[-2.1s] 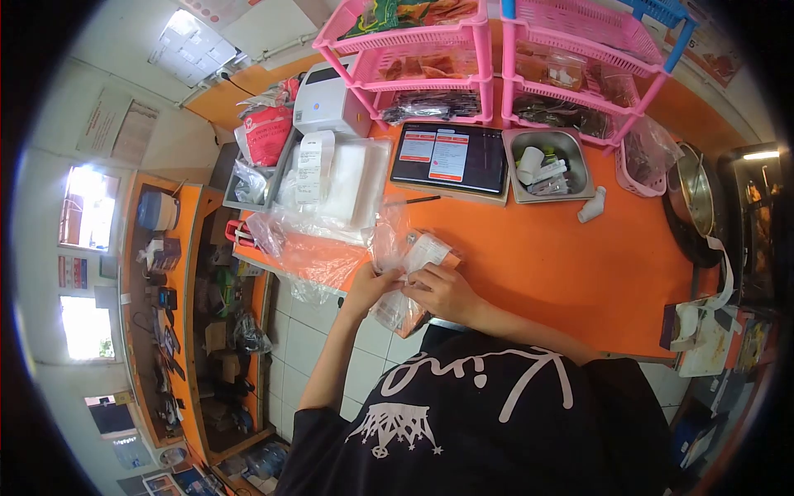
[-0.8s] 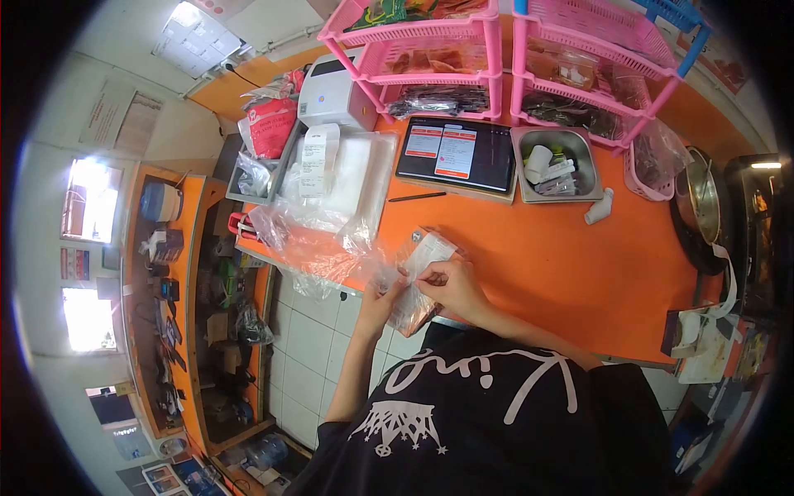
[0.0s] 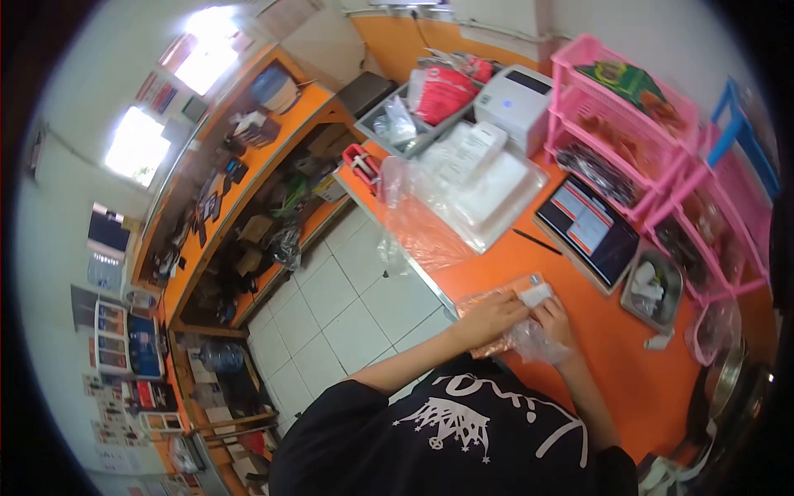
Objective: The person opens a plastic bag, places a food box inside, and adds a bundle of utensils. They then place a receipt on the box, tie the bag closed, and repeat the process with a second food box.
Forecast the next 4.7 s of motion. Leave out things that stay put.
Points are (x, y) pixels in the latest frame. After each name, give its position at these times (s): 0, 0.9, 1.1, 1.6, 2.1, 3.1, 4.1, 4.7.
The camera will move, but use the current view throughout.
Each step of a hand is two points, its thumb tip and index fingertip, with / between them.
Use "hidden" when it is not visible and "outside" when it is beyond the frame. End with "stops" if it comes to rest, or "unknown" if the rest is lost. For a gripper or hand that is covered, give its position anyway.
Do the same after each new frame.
orange food box wrapped in a clear bag: (509, 315) (268, 228) (270, 230) (250, 175) (251, 150) stops
large clear plastic bag: hidden hidden hidden hidden hidden (470, 190) (375, 115) (416, 170)
short white receipt: (469, 154) hidden hidden hidden hidden (488, 156) hidden (498, 163)
left hand: (513, 318)/(519, 310) (261, 210)/(259, 203) (243, 204)/(242, 202) (221, 154)/(225, 156) (250, 149)/(250, 148) (454, 184)/(461, 174) (367, 106)/(380, 75) (413, 194)/(417, 187)
right hand: (530, 317)/(533, 311) (266, 208)/(261, 203) (257, 198)/(254, 195) (271, 168)/(270, 163) (295, 194)/(298, 189) (379, 355)/(388, 356) (435, 187)/(432, 153) (409, 190)/(421, 182)

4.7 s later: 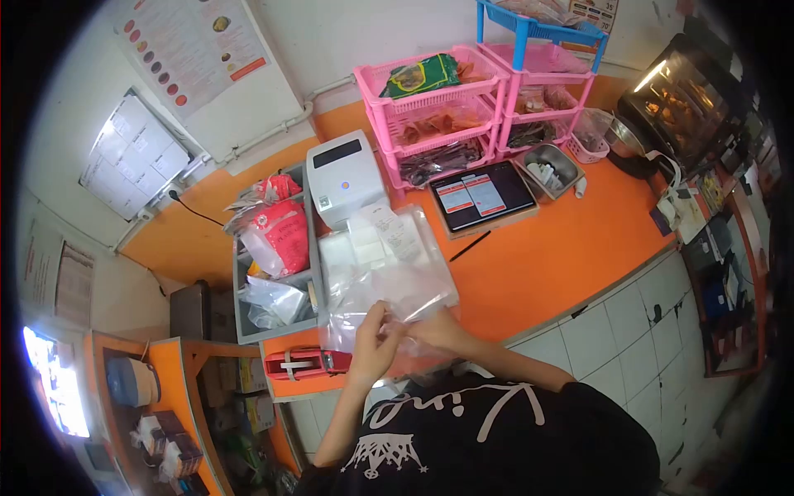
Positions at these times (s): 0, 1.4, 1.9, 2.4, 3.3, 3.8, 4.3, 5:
large clear plastic bag: (387, 304) (560, 358) (526, 320) (499, 285) stops
red pack of plastic bags: (278, 237) (278, 237) (278, 237) (278, 237) (278, 237) (278, 237) (262, 214) (280, 226)
thin translucent plastic bag: hidden hidden hidden hidden hidden (255, 247) (260, 209) (266, 205)
left hand: (403, 324)/(395, 315) (516, 365)/(514, 341) (452, 295)/(444, 280) (462, 301)/(454, 270) (384, 270)/(382, 254) (246, 243)/(239, 244) (245, 192)/(231, 188) (260, 208)/(240, 203)
right hand: (393, 326)/(387, 311) (630, 330)/(638, 315) (614, 341)/(602, 336) (547, 275)/(542, 250) (473, 213)/(474, 196) (484, 218)/(486, 207) (492, 219)/(492, 210) (458, 267)/(451, 252)

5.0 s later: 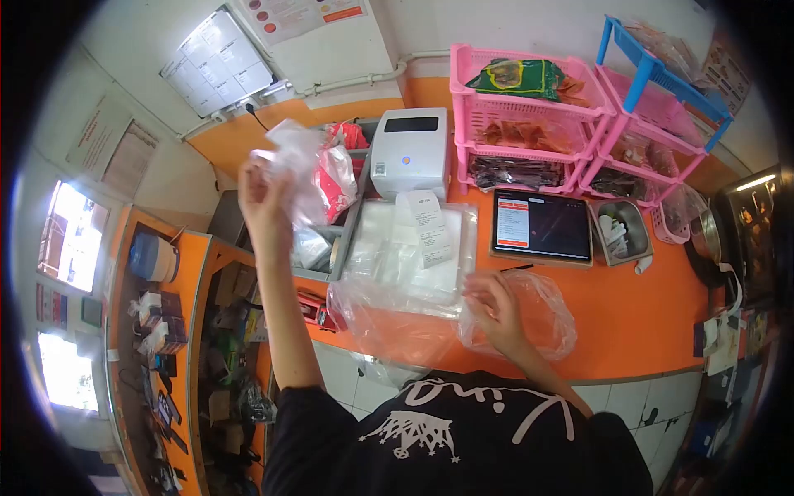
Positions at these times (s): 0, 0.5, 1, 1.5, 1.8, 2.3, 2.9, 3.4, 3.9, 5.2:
orange Mang Katsu food box: (710, 336) (710, 336) (710, 336) (710, 336) (710, 336) (710, 336) (710, 336) (710, 336) (710, 336) (666, 327)
thin translucent plastic bag: (295, 167) (430, 267) (321, 248) hidden hidden hidden hidden hidden hidden hidden
black pen: (516, 268) (509, 270) (501, 271) (502, 263) (695, 305) (749, 296) (677, 327) (661, 331) (662, 279) (662, 279)
long white receipt: (734, 285) (734, 285) (734, 285) (734, 285) (734, 285) (735, 299) (677, 321) (652, 325) (647, 327) (621, 303)
left hand: (287, 169)/(270, 158) (351, 227)/(340, 224) (302, 230)/(287, 220) (394, 252)/(393, 228) (612, 295)/(616, 279) (701, 347)/(696, 358) (680, 315)/(676, 291) (654, 342)/(659, 307) (650, 334)/(655, 298) (660, 330)/(665, 317)
right hand: (468, 297)/(468, 279) (523, 266)/(523, 262) (519, 288)/(515, 279) (535, 273)/(533, 258) (714, 300)/(709, 298) (743, 295)/(746, 304) (679, 343)/(683, 343) (659, 331)/(659, 332) (692, 325)/(692, 329) (685, 348)/(693, 324)

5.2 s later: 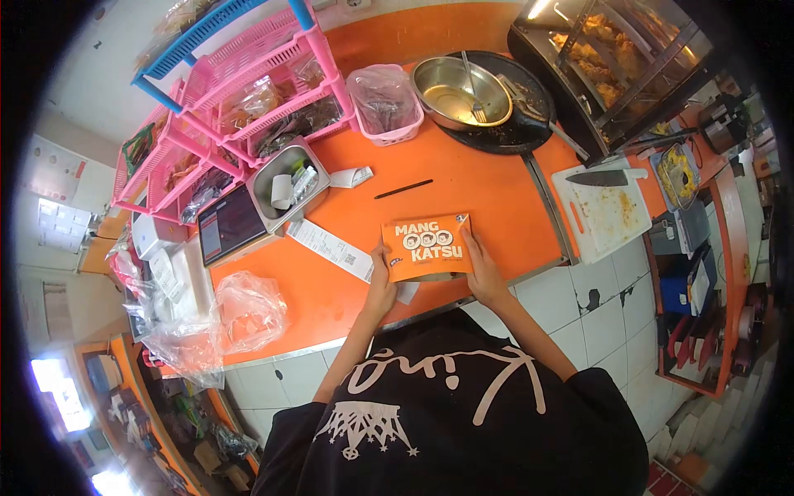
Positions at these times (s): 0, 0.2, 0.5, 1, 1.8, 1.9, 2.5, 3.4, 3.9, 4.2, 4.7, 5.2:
large clear plastic bag: (249, 310) (249, 310) (249, 310) (249, 310) (249, 310) (249, 310) (249, 310) (249, 310) (236, 317) (231, 316) (185, 327) (185, 327)
orange Mang Katsu food box: (428, 247) (426, 247) (427, 255) (429, 254) (426, 255) (425, 255) (421, 255) (391, 262) (176, 320) (192, 329) (185, 328) (185, 328)
long white receipt: (341, 252) (341, 252) (341, 252) (341, 252) (341, 252) (341, 252) (341, 252) (341, 252) (341, 252) (341, 252) (338, 252) (281, 274)
left hand: (398, 260)/(391, 244) (392, 255)/(386, 240) (385, 246)/(381, 226) (409, 280)/(383, 230) (401, 285)/(417, 257) (405, 287)/(416, 256) (402, 279)/(413, 255) (382, 290)/(392, 264) (225, 330)/(223, 322) (214, 335)/(200, 312) (153, 328)/(142, 310) (214, 344)/(241, 346)
right hand: (475, 262)/(468, 227) (475, 256)/(466, 223) (469, 248)/(465, 224) (447, 274)/(466, 226) (450, 283)/(440, 257) (449, 278)/(439, 259) (448, 282)/(436, 260) (415, 289)/(408, 248) (238, 331)/(206, 290) (236, 337)/(212, 313) (306, 240)/(317, 233) (255, 260)/(263, 248)

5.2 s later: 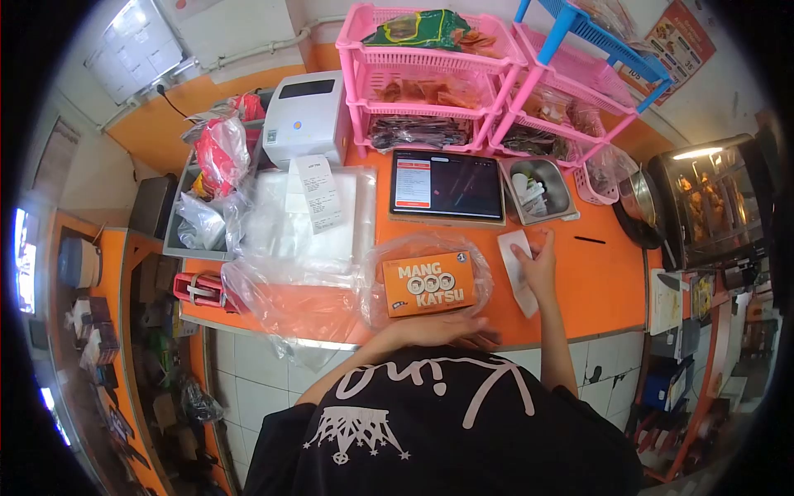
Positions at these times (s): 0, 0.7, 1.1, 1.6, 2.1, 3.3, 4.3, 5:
large clear plastic bag: (428, 283) (428, 283) (428, 283) (428, 283) (422, 286) (457, 257) (426, 292) (407, 292)
long white receipt: (519, 267) (426, 241) (400, 259) (399, 261) (422, 290) (416, 286) (410, 289) (446, 274)
left hand: (484, 321)/(497, 329) (426, 242)/(427, 227) (417, 251)/(406, 232) (366, 234)/(371, 219) (367, 295)/(339, 257) (455, 298)/(467, 278) (462, 330)/(477, 320) (442, 286)/(423, 251)
right hand: (513, 243)/(524, 236) (430, 288)/(430, 256) (425, 276)/(426, 252) (432, 274)/(428, 247) (421, 282)/(433, 275) (501, 225)/(503, 213) (418, 269)/(410, 251) (409, 278)/(407, 259)

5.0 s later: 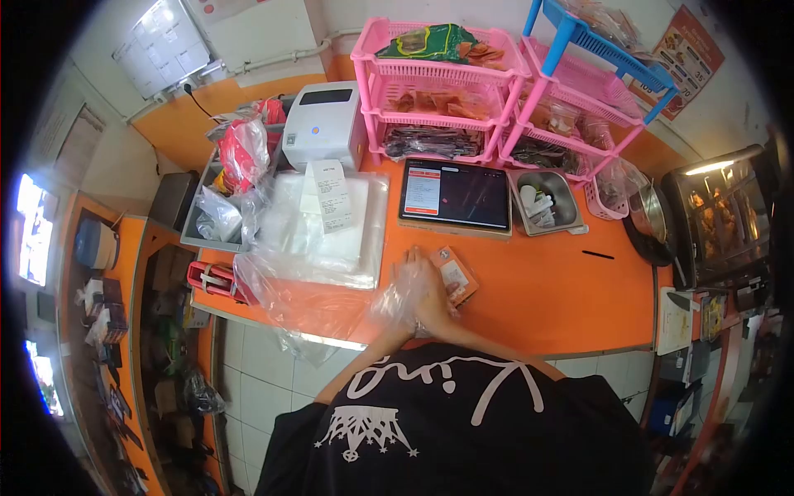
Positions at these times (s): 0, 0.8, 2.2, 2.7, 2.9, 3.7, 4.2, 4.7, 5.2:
large clear plastic bag: (409, 294) (459, 292) (468, 296) (468, 299) (467, 294) (495, 307) (476, 296) (465, 307) (461, 309)
orange Mang Katsu food box: (442, 280) (493, 307) (475, 300) (476, 300) (475, 299) (493, 305) (492, 309) (485, 308) (482, 308)
long white receipt: (449, 279) hidden hidden hidden hidden (497, 288) (497, 295) (488, 298) (486, 297)
square steel tray of supplies: (546, 202) (546, 202) (533, 207) (530, 206) (529, 207) (558, 208) stops
left hand: (445, 292)/(429, 256) (456, 294)/(452, 274) (465, 300)/(463, 286) (471, 304)/(464, 285) (464, 301)/(455, 283) (488, 306)/(492, 295) (492, 299)/(482, 286) (476, 304)/(469, 296) (471, 307)/(465, 293)
right hand: (411, 279)/(411, 261) (511, 299)/(541, 257) (552, 199)/(549, 200) (543, 197)/(543, 199) (541, 198)/(541, 199) (510, 291)/(506, 285) (496, 309)/(497, 302) (494, 289)/(494, 288) (487, 298)/(484, 293)

